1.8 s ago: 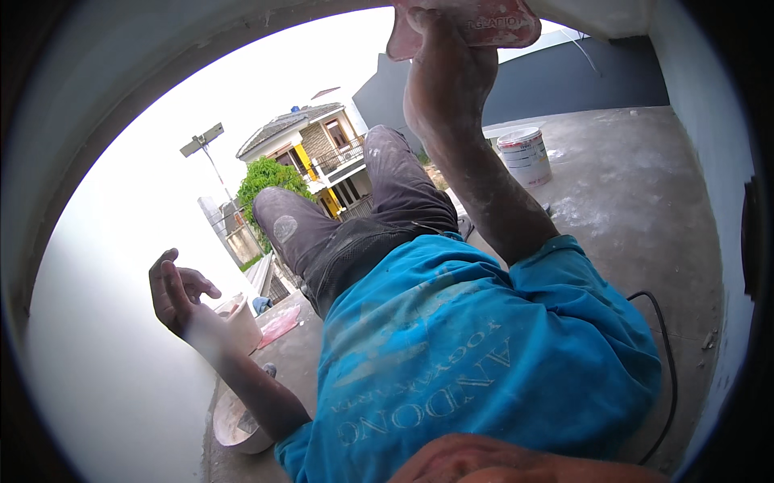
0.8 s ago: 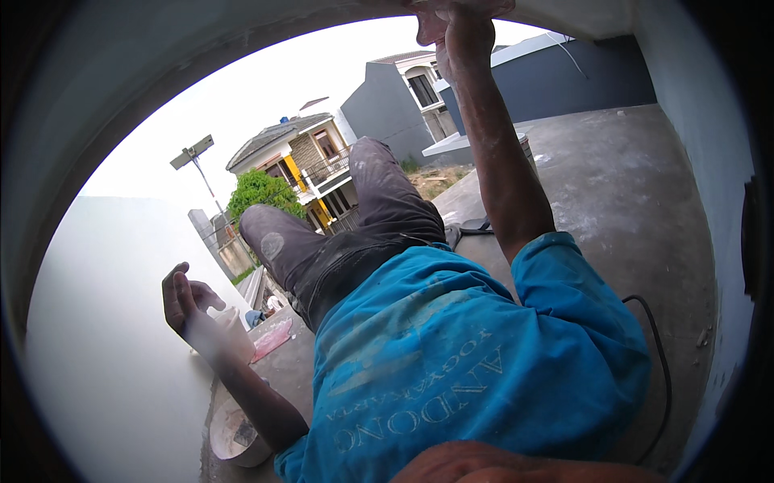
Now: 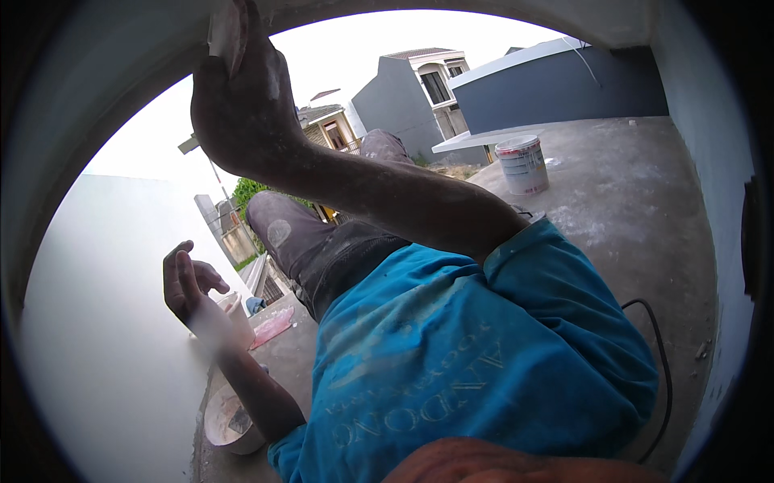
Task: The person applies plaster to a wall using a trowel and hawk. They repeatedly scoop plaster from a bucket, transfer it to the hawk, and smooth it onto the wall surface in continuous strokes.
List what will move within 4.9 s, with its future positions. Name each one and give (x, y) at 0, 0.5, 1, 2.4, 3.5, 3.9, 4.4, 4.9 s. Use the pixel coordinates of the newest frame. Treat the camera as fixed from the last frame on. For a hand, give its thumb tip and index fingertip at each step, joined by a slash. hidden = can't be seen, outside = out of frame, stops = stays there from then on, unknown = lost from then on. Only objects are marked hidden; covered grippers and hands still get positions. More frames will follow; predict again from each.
red plastic plaster spreader: (227, 30) (278, 65) hidden (278, 44) (365, 80) (426, 30) (484, 29) (519, 32)
left hand: (181, 253)/(193, 241) (244, 138)/(224, 108) (182, 32)/(208, 19) (162, 123)/(158, 95) (344, 120)/(319, 91) (318, 85)/(299, 58) (232, 119)/(219, 94) (163, 182)/(157, 156)
right hand: (209, 73)/(233, 13) (291, 26)/(258, 23) outside (235, 31)/(209, 33) (360, 123)/(348, 106) (435, 7)/(429, 8) outside (514, 22)/(514, 16)

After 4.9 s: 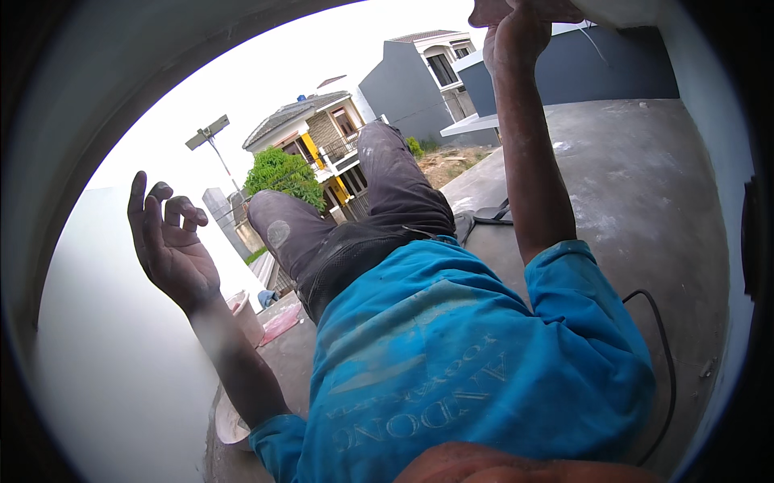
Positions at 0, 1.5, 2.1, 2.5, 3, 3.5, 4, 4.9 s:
red plastic plaster spreader: (520, 10) hidden (264, 105) (465, 9) (466, 7) (388, 14) (349, 25) (101, 125)
left hand: (147, 200)/(142, 172) (162, 268)/(158, 252) (161, 278)/(157, 264) (164, 279)/(160, 265) (167, 284)/(163, 272) stops
right hand: outside (242, 2)/outside (252, 103)/(251, 71) outside outside outside outside/(365, 2) (99, 150)/(95, 111)

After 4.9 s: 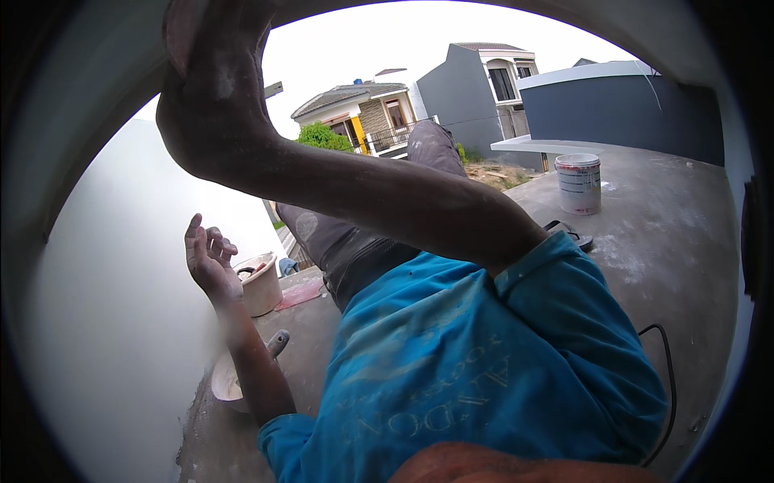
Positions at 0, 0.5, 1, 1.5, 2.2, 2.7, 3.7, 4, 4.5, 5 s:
red plastic plaster spreader: (184, 30) (51, 134) hidden (98, 222) (138, 267) (198, 310) (206, 319) (209, 321) (202, 328) (194, 334)
metal putty knife: (275, 348) (275, 348) (275, 348) (275, 348) (275, 348) (270, 369) (271, 372) (262, 350) (279, 364) (253, 374)
left hand: (197, 229)/(199, 215) (180, 237)/(178, 223) (175, 246)/(171, 233) (117, 317)/(110, 260) (119, 294)/(131, 291) (155, 305)/(167, 306) (156, 315)/(166, 315) (153, 315)/(165, 313) (155, 317)/(166, 315) (151, 323)/(153, 317)

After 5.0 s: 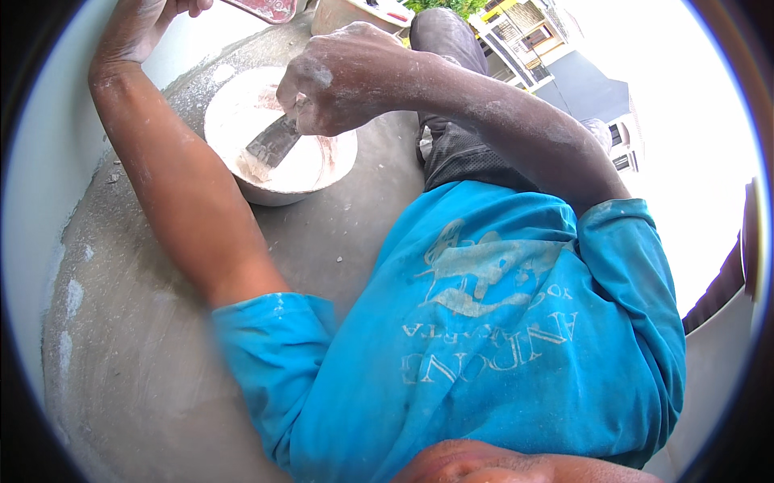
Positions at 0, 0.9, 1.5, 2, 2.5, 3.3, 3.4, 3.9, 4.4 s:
red plastic plaster spreader: (264, 8) (270, 10) outside outside outside outside outside outside hidden
metal putty knife: (283, 134) (299, 126) (315, 103) outside outside (500, 14) (481, 15) (455, 24) outside
right hand: (318, 111)/(310, 106) (323, 115)/(312, 109) (344, 99)/(327, 91) (524, 17)/outside (496, 14)/outside outside outside (462, 11)/(423, 22) (482, 49)/(482, 9)

